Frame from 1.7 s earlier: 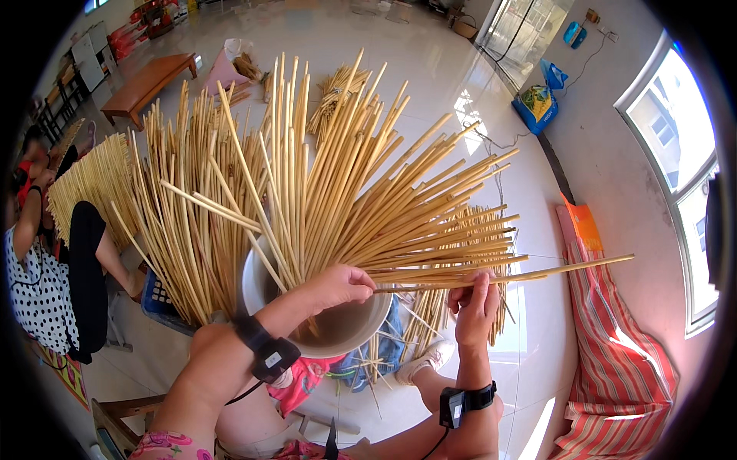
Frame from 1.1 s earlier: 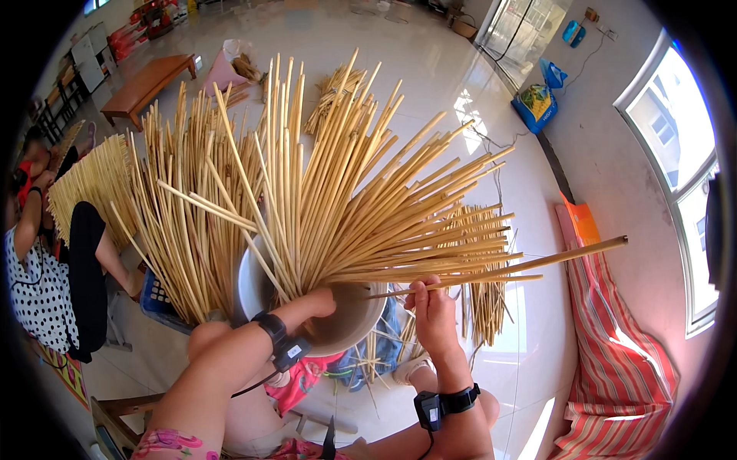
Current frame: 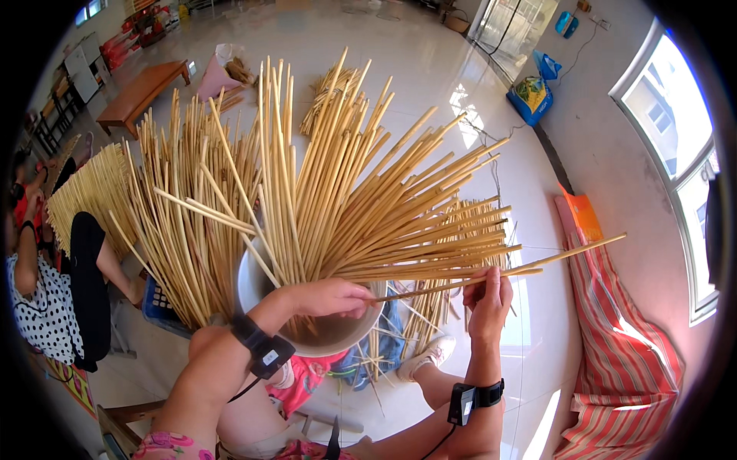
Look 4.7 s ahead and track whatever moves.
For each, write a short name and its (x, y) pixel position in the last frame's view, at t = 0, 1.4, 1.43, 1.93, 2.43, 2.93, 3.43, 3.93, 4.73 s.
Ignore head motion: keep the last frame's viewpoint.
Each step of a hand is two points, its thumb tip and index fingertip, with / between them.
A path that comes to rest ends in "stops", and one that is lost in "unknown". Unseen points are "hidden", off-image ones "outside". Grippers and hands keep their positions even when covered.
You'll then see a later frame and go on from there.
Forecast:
thin dried reed stalk: (497, 274) (485, 269) (483, 270) (465, 258) (444, 274) (462, 283) (422, 289) (475, 287) (508, 280)
left hand: (367, 306)/(375, 310) (328, 311)/(326, 300) (326, 314)/(326, 304) (373, 307)/(374, 301) (393, 300)/(399, 291) (374, 302)/(369, 299) (399, 306)/(400, 305) (371, 306)/(366, 306) (328, 304)/(326, 296)
right hand: (498, 266)/(479, 277) (414, 286)/(409, 290) (411, 287)/(406, 291) (391, 291)/(391, 292) (411, 283)/(402, 287) (505, 269)/(487, 278) (413, 292)/(404, 294) (521, 275)/(499, 282) (468, 278)/(458, 288)

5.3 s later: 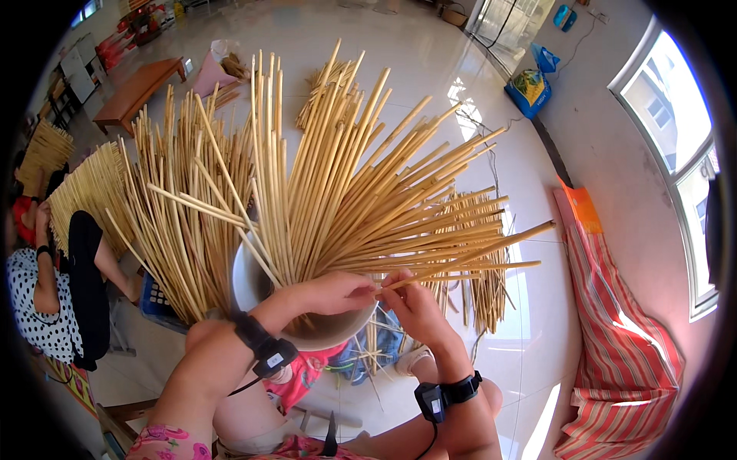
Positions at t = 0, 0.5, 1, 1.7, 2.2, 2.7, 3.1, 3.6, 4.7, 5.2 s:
thin dried reed stalk: (463, 260) (440, 268) (481, 282) (425, 219) (289, 191) (474, 235) (459, 257) (452, 255) (500, 261) (499, 260)
left hand: (372, 303)/(369, 298) (382, 297)/(383, 289) (360, 289)/(350, 288) (325, 237)/(317, 220) (311, 208)/(329, 218) (365, 294)/(361, 288) (330, 301)/(323, 292) (349, 297)/(358, 292) (375, 292)/(365, 287) (380, 291)/(375, 286)
right hand: (385, 292)/(386, 290) (406, 270)/(402, 283) (540, 269)/(516, 281) (549, 270)/(530, 271) (358, 281)/(339, 279) (414, 261)/(411, 256) (403, 277)/(400, 276) (393, 281)/(389, 281) (497, 261)/(479, 267) (470, 264)/(452, 271)

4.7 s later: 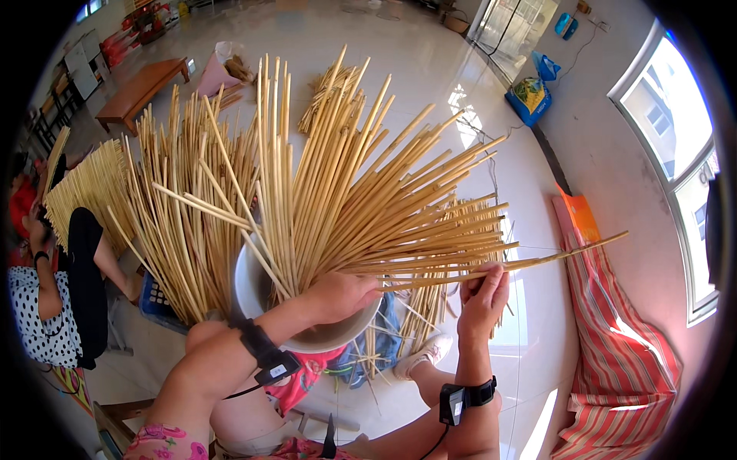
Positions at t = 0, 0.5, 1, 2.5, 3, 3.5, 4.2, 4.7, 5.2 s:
thin dried reed stalk: (502, 268) (501, 267) (491, 281) (140, 151) hidden hidden hidden hidden hidden
left hand: (379, 296)/(369, 291) (384, 295)/(378, 290) (336, 268)/(335, 261) (170, 216)/(167, 224) (181, 253)/(176, 253) (272, 225)/(263, 212) (285, 211)/(273, 213) (274, 215)/(261, 220) (269, 238)/(256, 243)
right hand: (499, 267)/(481, 273) (472, 270)/(455, 276) (545, 273)/(528, 280) (445, 259)/(439, 251) (433, 262)/(428, 258) (420, 260)/(416, 261) (409, 266)/(405, 266) (397, 271)/(396, 273) (395, 273)/(396, 275)

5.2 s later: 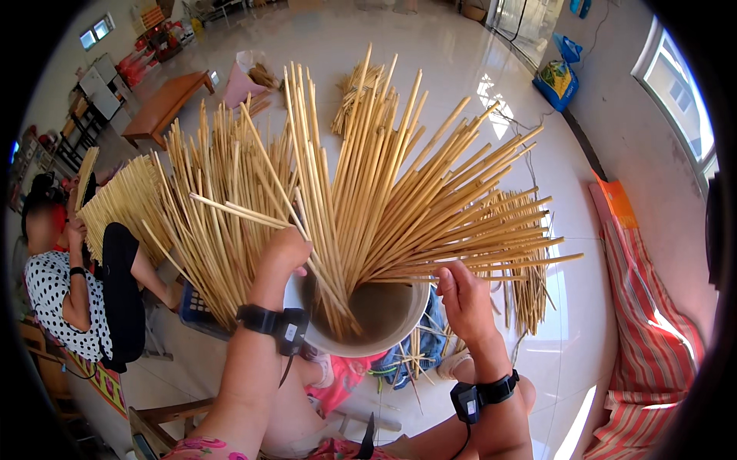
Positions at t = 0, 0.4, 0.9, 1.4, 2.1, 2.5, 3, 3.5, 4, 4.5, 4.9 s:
thick pale reed stalk: (294, 239) (289, 219) (287, 218) (218, 195) (479, 263) (515, 264) (475, 271) (523, 268) stops
left hand: (311, 243)/(299, 248) (311, 232)/(294, 221) (298, 225)/(289, 220) (217, 184)/(212, 177) (405, 302)/(401, 290) (374, 319)/(373, 311) (382, 298)/(382, 283) (396, 301)/(407, 300) (416, 289)/(395, 298) (406, 293)/(421, 286) (410, 295)/(419, 294)
right hand: (442, 274)/(443, 276) (441, 275)/(442, 276) (445, 272)/(442, 276) (440, 276)/(442, 277) (471, 262)/(465, 267) (487, 267)/(482, 269) (450, 277)/(449, 274) (552, 255)/(535, 262) (559, 260)/(540, 269) (565, 256)/(548, 267) (560, 253)/(545, 263)

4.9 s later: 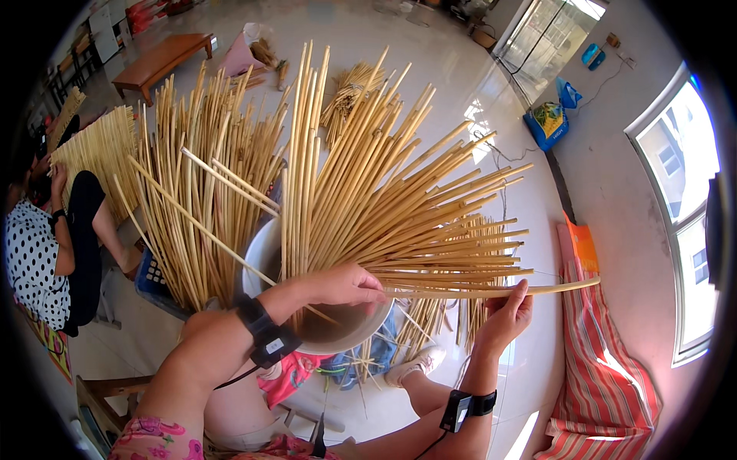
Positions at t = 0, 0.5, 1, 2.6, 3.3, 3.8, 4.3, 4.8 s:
thick pale reed stalk: (491, 293) (491, 294) (494, 290) (443, 281) (485, 288) (468, 288) (486, 286) (485, 288)
left hand: (377, 300)/(384, 300) (376, 289)/(378, 291) (389, 296)/(390, 299) (405, 303)/(404, 291) (373, 299)/(366, 295) (393, 302)/(385, 297) (391, 295)/(397, 287) (395, 292)/(407, 288)
right hand: (528, 283)/(512, 290) (524, 283)/(507, 289) (507, 283)/(492, 284) (402, 290)/(405, 288) (505, 283)/(503, 281) (447, 289)/(444, 285) (515, 286)/(513, 272) (497, 287)/(492, 276)

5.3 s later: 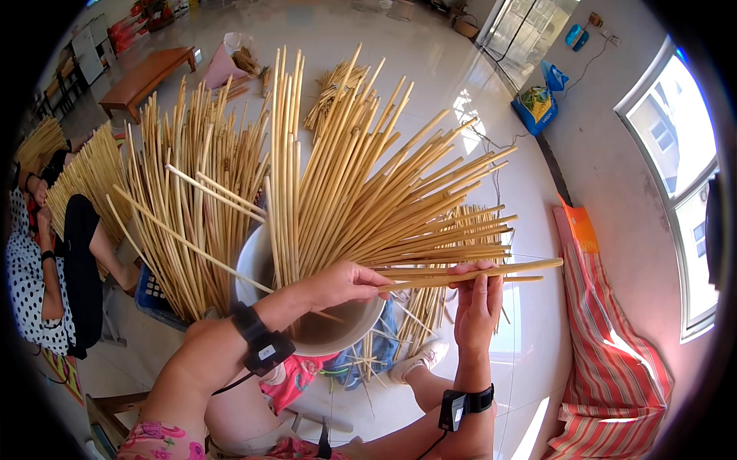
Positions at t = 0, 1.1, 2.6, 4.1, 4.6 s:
thick pale reed stalk: (472, 275) (467, 274) (409, 285) (454, 271) (445, 269)
left hand: (381, 290)/(386, 292) (373, 293)/(378, 293) (346, 303)/(353, 299) (363, 311)/(362, 308) (393, 299)/(390, 291)
right hand: (485, 274)/(480, 264) (469, 273)/(462, 269) (393, 295)/(388, 290) (457, 271)/(447, 265) (412, 283)/(409, 271)

